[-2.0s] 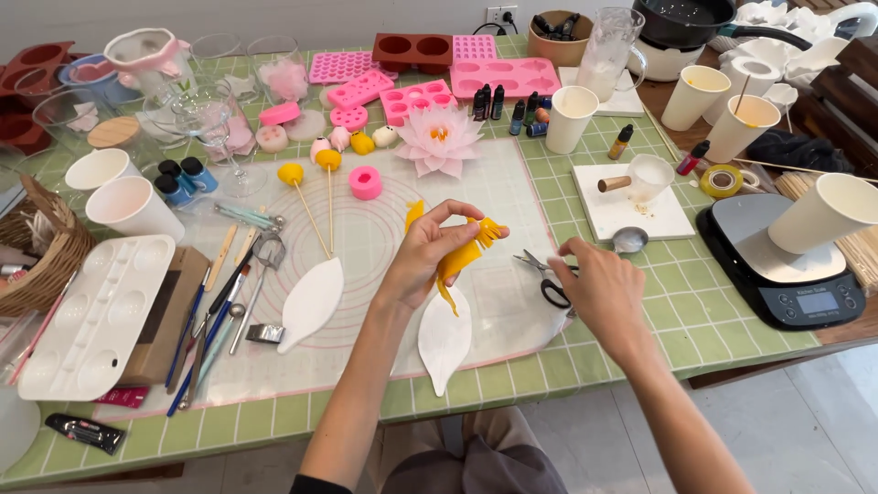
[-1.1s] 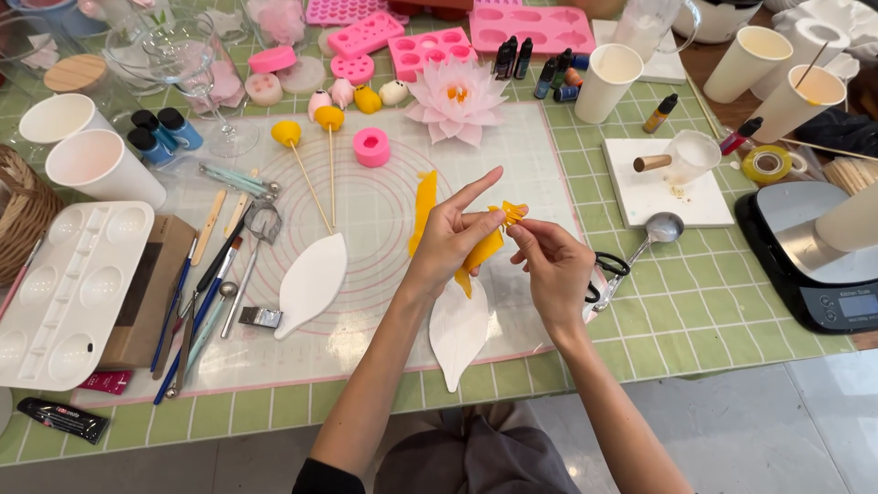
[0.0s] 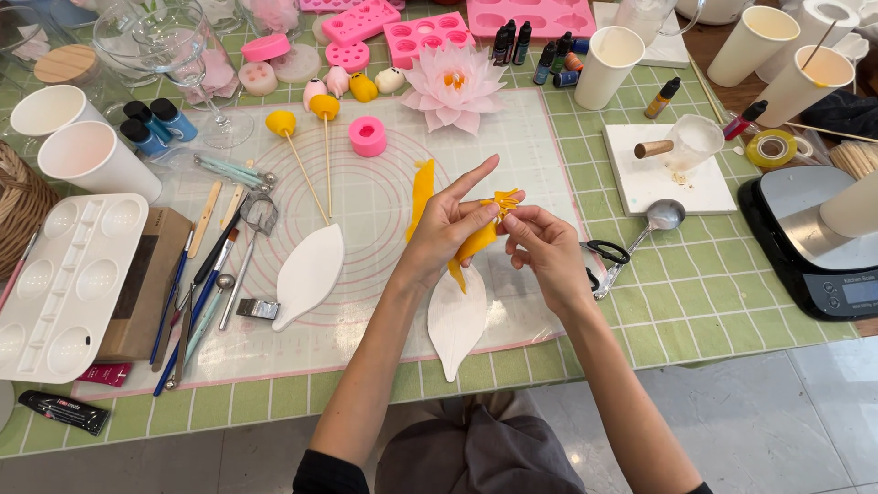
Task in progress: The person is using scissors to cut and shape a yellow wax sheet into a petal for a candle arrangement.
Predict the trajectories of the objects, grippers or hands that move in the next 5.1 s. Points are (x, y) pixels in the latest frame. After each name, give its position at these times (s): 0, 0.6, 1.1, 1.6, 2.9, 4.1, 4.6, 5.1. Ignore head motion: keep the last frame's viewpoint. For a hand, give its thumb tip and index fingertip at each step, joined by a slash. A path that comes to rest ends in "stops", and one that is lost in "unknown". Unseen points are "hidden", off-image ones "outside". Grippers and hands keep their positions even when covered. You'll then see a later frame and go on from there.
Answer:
left hand: (496, 206)/(494, 158) (491, 204)/(489, 155) (492, 205)/(489, 156) (490, 205)/(490, 155) (493, 207)/(495, 161) (495, 213)/(492, 156) (512, 262)/(537, 176) (509, 220)/(500, 199)
right hand: (511, 220)/(502, 216) (503, 228)/(494, 221) (501, 226)/(494, 222) (513, 224)/(503, 214) (508, 222)/(504, 213) (515, 216)/(504, 214) (528, 210)/(492, 217) (542, 203)/(511, 202)

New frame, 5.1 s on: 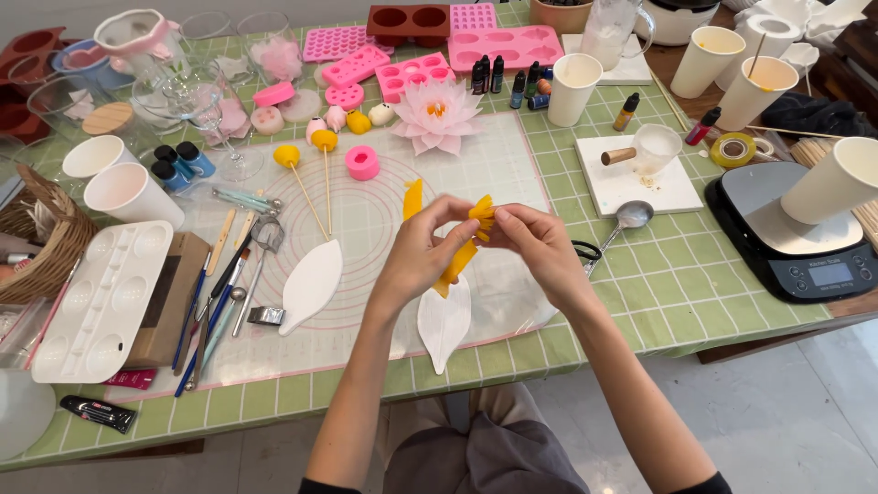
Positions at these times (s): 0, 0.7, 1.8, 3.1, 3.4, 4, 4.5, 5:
yellow wax sheet with fringed end: (464, 252) (471, 264) (477, 250) (430, 227) (424, 229) (421, 230) (439, 241) (439, 244)
black-handled scissors: (583, 254) (583, 254) (583, 254) (543, 266) (542, 260) (567, 226) (500, 280) (498, 280)
left hand: (477, 227)/(470, 211) (492, 239)/(480, 236) (481, 253)/(472, 258) (441, 198)/(446, 208) (435, 200)/(436, 208) (430, 197)/(433, 207) (456, 210)/(458, 221) (459, 218)/(458, 229)
right hand: (506, 212)/(482, 213) (496, 225)/(482, 221) (495, 231)/(490, 198) (547, 293)/(568, 269) (548, 292)/(572, 258) (560, 260)/(553, 254) (494, 300)/(513, 312) (490, 302)/(516, 312)

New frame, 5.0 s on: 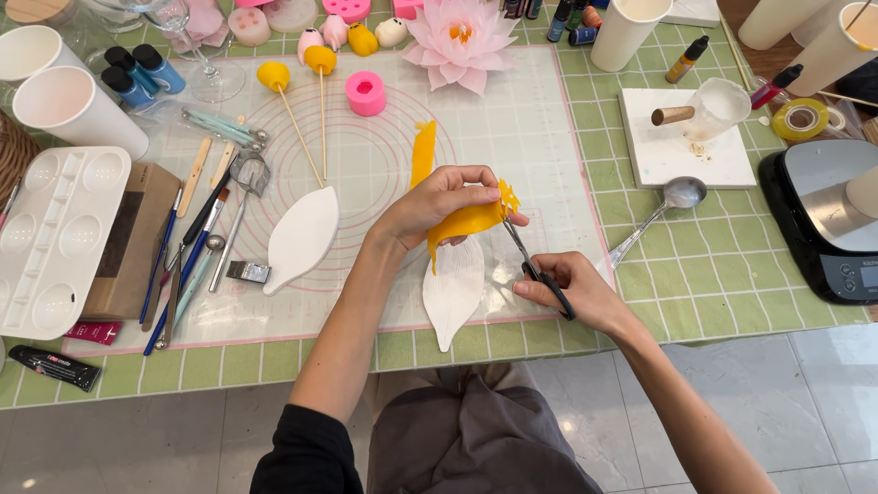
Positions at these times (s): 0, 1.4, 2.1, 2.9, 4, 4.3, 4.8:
left hand: (497, 191)/(493, 203) (503, 190)/(503, 200) (497, 182)/(496, 190) (501, 187)/(502, 194) (501, 186)/(503, 192) (499, 185)/(500, 191) (486, 169)/(487, 177)
right hand: (516, 286)/(544, 298) (507, 275)/(541, 297) (502, 284)/(531, 300) (505, 275)/(542, 301) (501, 274)/(536, 300) (501, 275)/(542, 302) (501, 288)/(552, 299)

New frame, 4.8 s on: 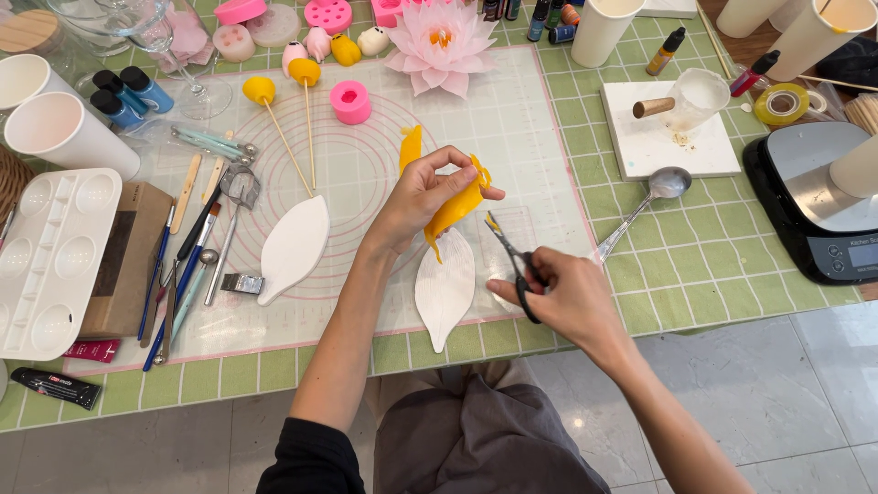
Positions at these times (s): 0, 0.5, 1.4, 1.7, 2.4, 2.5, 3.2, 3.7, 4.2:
yellow wax sheet with fringed end: (457, 207) (495, 210) (475, 172) (465, 183) stops
black-handled scissors: (517, 261) (583, 247) (564, 257) (564, 247) stops
tiny yellow wax scrap: (492, 224) (545, 230) (549, 228) (554, 218) (567, 193) (569, 190) (650, 179) (710, 170) (665, 210)
left hand: (471, 170)/(473, 178) (522, 230)/(510, 194) (486, 130)/(497, 144) (468, 136)/(488, 152) (472, 143)/(486, 160) (473, 144)/(486, 162) (472, 146)/(483, 159) (475, 149)/(484, 161) (479, 151)/(487, 161)
right hand: (493, 286)/(543, 295) (557, 272)/(619, 236) (584, 262)/(596, 260) (543, 242)/(555, 227) (567, 200)/(573, 200) (570, 197)/(582, 172) (697, 164)/(680, 181) (700, 176)/(690, 178) (716, 172)/(712, 164)

